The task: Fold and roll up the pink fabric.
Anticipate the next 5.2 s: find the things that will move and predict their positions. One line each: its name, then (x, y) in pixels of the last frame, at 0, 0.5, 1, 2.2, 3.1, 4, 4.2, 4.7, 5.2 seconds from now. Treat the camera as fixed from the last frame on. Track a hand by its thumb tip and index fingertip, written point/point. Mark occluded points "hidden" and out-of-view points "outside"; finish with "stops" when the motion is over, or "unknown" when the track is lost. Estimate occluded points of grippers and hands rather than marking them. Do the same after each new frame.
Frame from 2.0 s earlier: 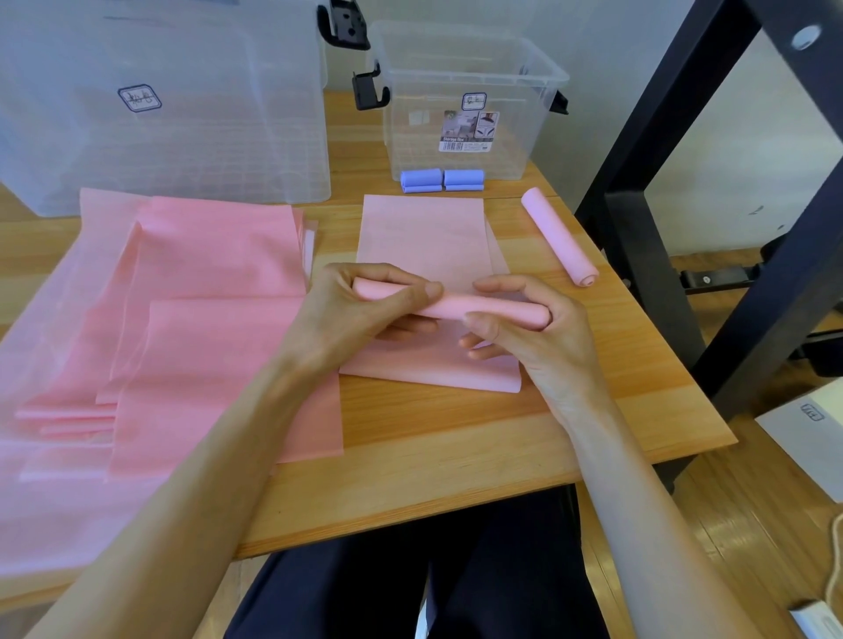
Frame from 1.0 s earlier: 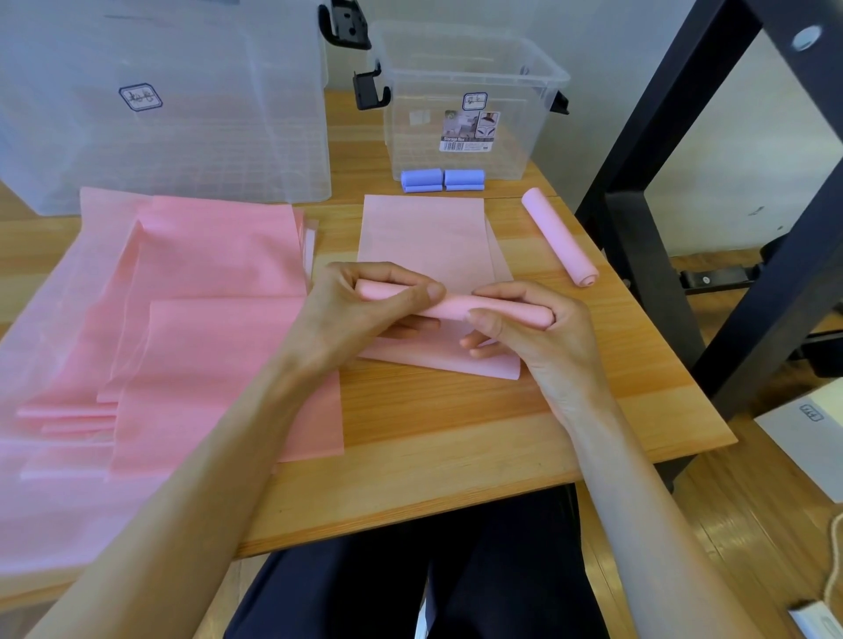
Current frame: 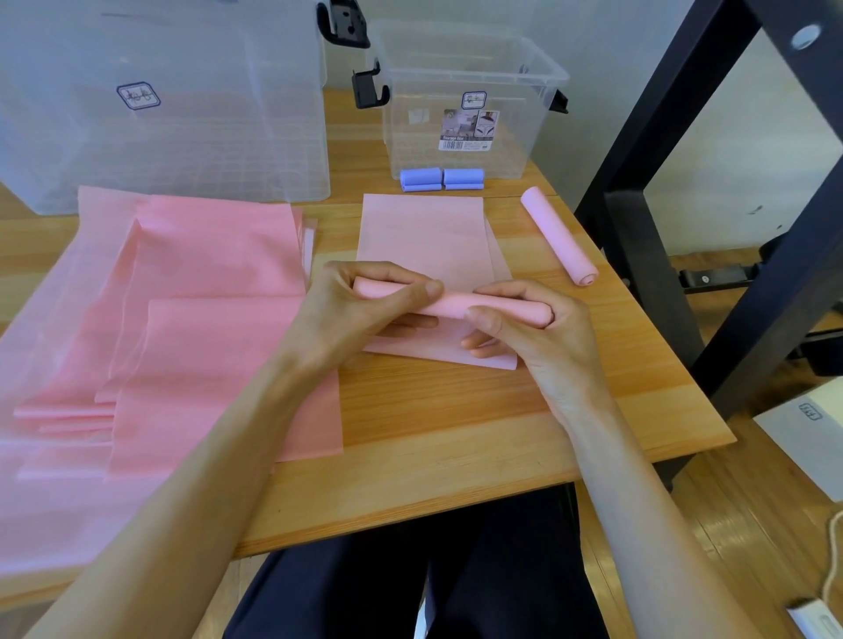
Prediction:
left hand: (436, 289)/(435, 289) (434, 287)/(434, 284) (435, 289)/(435, 282) (441, 295)/(438, 283) (441, 296)/(437, 282) (442, 304)/(440, 279) (442, 302)/(438, 282) (445, 304)/(441, 286) (442, 297)/(438, 283)

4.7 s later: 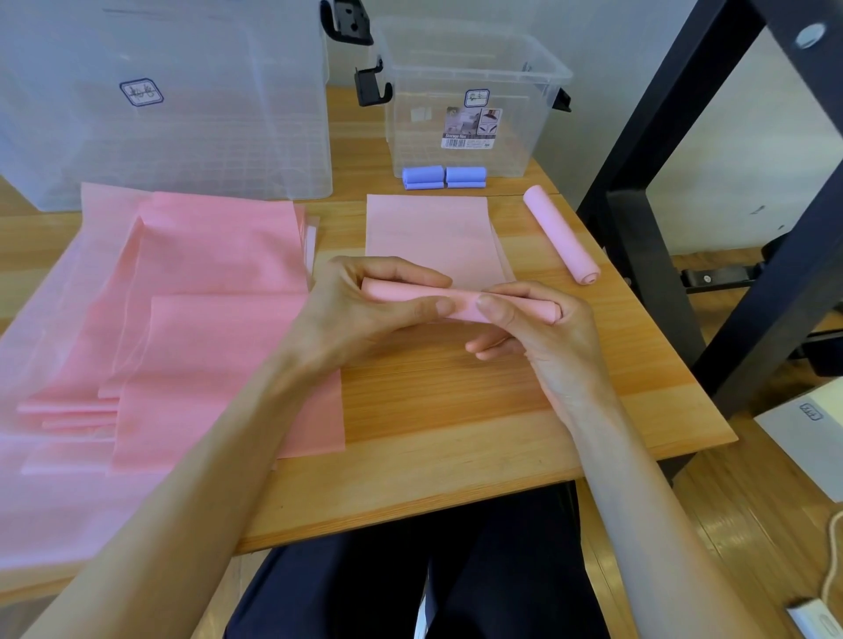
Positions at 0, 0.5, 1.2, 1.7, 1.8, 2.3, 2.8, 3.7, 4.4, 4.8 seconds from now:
left hand: (448, 302)/(444, 284) (445, 295)/(441, 281) (436, 285)/(433, 287) (436, 285)/(434, 284) (438, 287)/(436, 283) (440, 287)/(435, 286) stops
right hand: (481, 301)/(475, 293) (480, 297)/(476, 295) (464, 322)/(469, 280) (464, 322)/(472, 285) (468, 316)/(471, 292) (467, 317)/(469, 291) (467, 318)/(472, 292) (466, 321)/(469, 289) (479, 301)/(474, 297) (475, 305)/(472, 299)

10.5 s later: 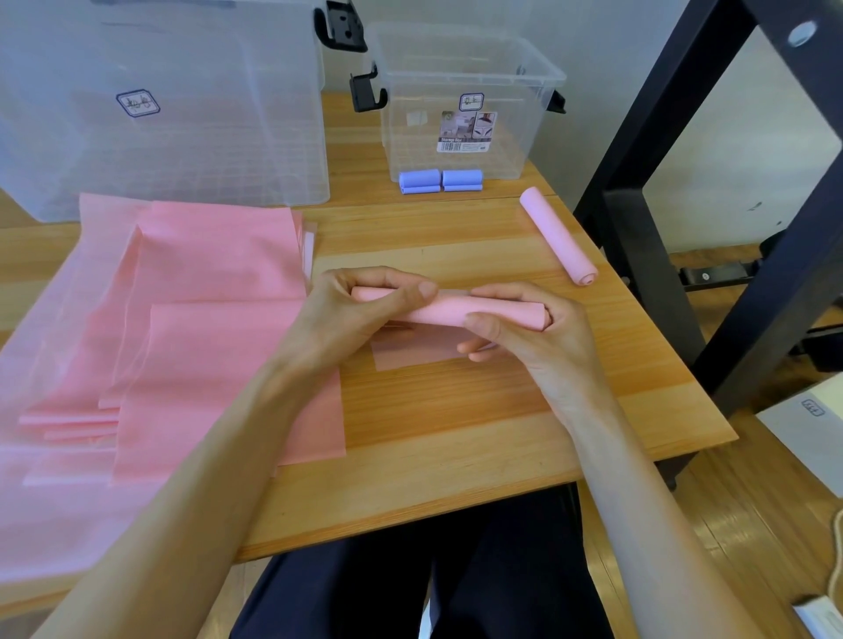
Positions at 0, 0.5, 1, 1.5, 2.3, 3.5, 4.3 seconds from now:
pink fabric strip: (449, 312) (450, 311) (450, 309) (452, 308) (452, 311) (449, 300) (541, 239)
left hand: (435, 290)/(435, 291) (439, 296)/(435, 289) (437, 293)/(434, 285) (438, 294)/(436, 287) (436, 298)/(435, 289) (410, 268)/(401, 239) (527, 208)/(520, 210)
right hand: (469, 317)/(469, 292) (469, 317)/(471, 295) (469, 317)/(471, 296) (475, 309)/(472, 296) (469, 317)/(468, 296) (482, 324)/(483, 295) (563, 289)/(576, 258)

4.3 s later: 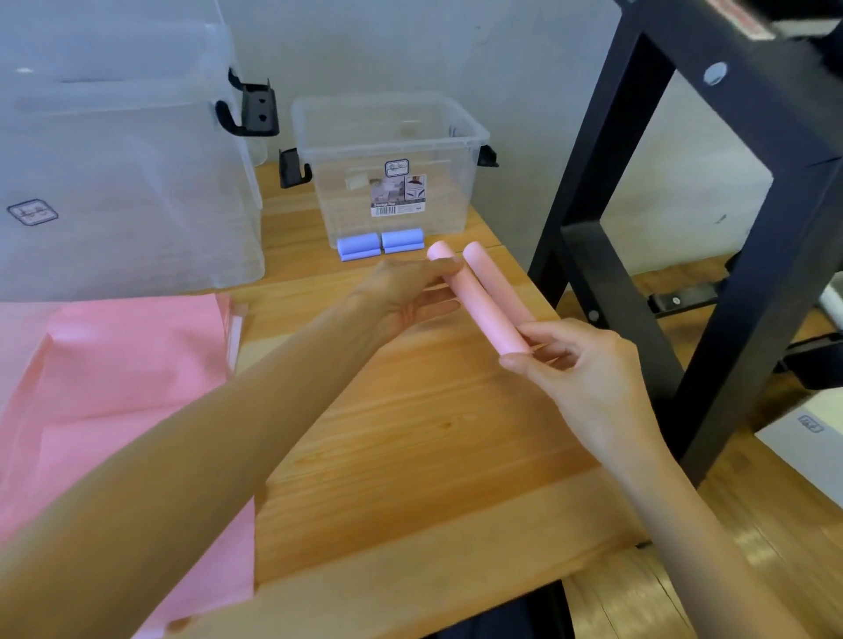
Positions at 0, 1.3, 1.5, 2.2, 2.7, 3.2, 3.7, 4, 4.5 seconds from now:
pink fabric strip: (132, 441) (132, 441) (132, 441) (132, 441) (132, 441) (132, 441) (168, 492) (150, 536) (226, 539)
left hand: (463, 268)/(458, 270) (470, 256)/(439, 243) (466, 260)/(437, 248) (386, 293)/(387, 290) (203, 333)/(210, 322) outside outside outside outside/(19, 477)
right hand: (502, 356)/(514, 320) (498, 346)/(520, 294) (503, 342)/(521, 294) (435, 369)/(438, 358) (275, 426)/(281, 418) outside/(181, 608) (162, 602)/(190, 596) outside (227, 477)/(219, 487)

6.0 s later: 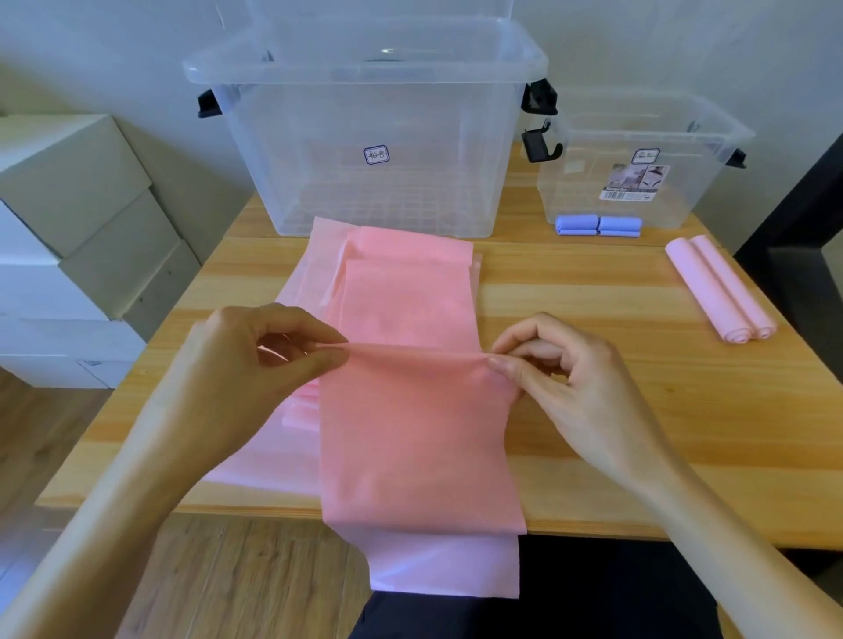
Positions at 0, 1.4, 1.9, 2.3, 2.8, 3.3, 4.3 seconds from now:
pink fabric strip: (416, 415) (407, 410) (405, 409) (408, 466) (408, 464) (404, 414) (407, 404)
left hand: (344, 352)/(347, 350) (350, 292)/(350, 288) (341, 331)/(345, 321) (309, 476)/(299, 456) (336, 357)/(332, 351) (352, 305)/(352, 301) (339, 320)/(349, 293)
right hand: (489, 362)/(494, 363) (449, 296)/(446, 291) (468, 329)/(473, 327) (516, 458)/(493, 434) (509, 392)/(500, 381) (460, 324)/(462, 320) (484, 326)/(478, 321)

